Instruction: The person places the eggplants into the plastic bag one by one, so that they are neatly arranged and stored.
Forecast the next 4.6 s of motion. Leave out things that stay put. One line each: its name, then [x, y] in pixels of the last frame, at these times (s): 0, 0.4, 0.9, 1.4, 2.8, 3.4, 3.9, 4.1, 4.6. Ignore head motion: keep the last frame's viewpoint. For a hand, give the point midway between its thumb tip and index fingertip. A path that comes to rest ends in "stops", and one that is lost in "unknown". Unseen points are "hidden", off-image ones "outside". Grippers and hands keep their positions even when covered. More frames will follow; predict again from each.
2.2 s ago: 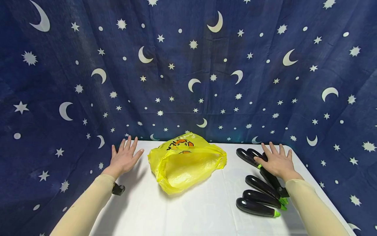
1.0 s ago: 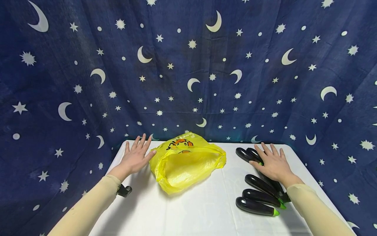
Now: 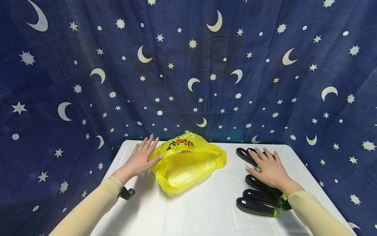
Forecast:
dark purple eggplant with green stem: [257, 207] [257, 207] [257, 207] [257, 207] [257, 207] [256, 208] [254, 207] [251, 207] [242, 205]
left hand: [161, 148] [165, 152] [168, 153] [169, 153] [174, 148] [168, 142] stops
right hand: [250, 160] [246, 165] [243, 173] [243, 182] [257, 208] [257, 208] [253, 207] [251, 207] [242, 205]

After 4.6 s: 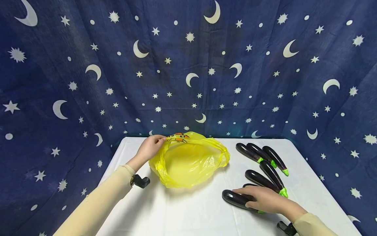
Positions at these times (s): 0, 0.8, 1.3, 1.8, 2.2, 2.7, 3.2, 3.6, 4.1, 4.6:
dark purple eggplant with green stem: [242, 201] [236, 201] [232, 200] [231, 200] [231, 201] [232, 193] [229, 185] [226, 178] [220, 172] [207, 163]
right hand: [241, 201] [237, 201] [234, 198] [232, 197] [233, 198] [234, 190] [232, 182] [230, 175] [225, 169] [212, 161]

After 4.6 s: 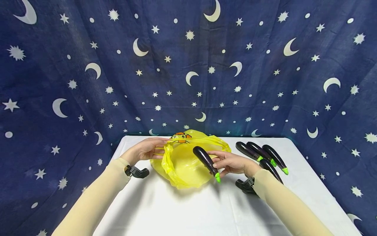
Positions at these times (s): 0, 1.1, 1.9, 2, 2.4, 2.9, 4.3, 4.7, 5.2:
dark purple eggplant with green stem: [207, 162] [176, 163] [170, 161] [170, 161] [168, 163] [166, 164] stops
right hand: [212, 160] [174, 160] [170, 160] [170, 160] [167, 161] [166, 162] [184, 171] [205, 175] [229, 169]

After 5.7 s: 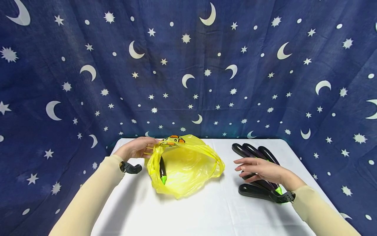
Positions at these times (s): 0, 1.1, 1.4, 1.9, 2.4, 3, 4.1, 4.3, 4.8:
dark purple eggplant with green stem: [268, 176] [268, 176] [268, 176] [268, 176] [268, 176] [268, 176] [271, 176] [271, 177] [273, 170]
right hand: [241, 166] [270, 162] [273, 167] [275, 173] [274, 174] [273, 175] [275, 174] [276, 174] [277, 168]

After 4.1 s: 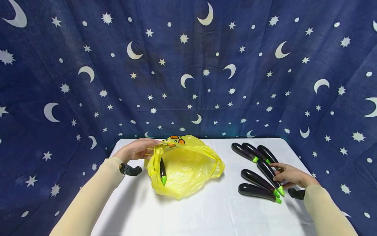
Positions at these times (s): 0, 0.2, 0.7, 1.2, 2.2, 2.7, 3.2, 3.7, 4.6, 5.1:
dark purple eggplant with green stem: [270, 176] [270, 176] [272, 169] [267, 161] [252, 158] [250, 158] [246, 158] [239, 159] [211, 167] [202, 167]
right hand: [275, 173] [275, 173] [277, 167] [273, 160] [258, 157] [255, 157] [252, 157] [244, 157] [214, 165] [204, 165]

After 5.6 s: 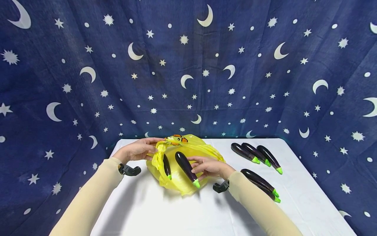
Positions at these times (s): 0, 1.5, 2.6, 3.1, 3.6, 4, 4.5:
dark purple eggplant with green stem: [187, 168] [172, 162] [169, 165] stops
right hand: [190, 166] [174, 161] [170, 164] [171, 164] [174, 166] [177, 170] [190, 176]

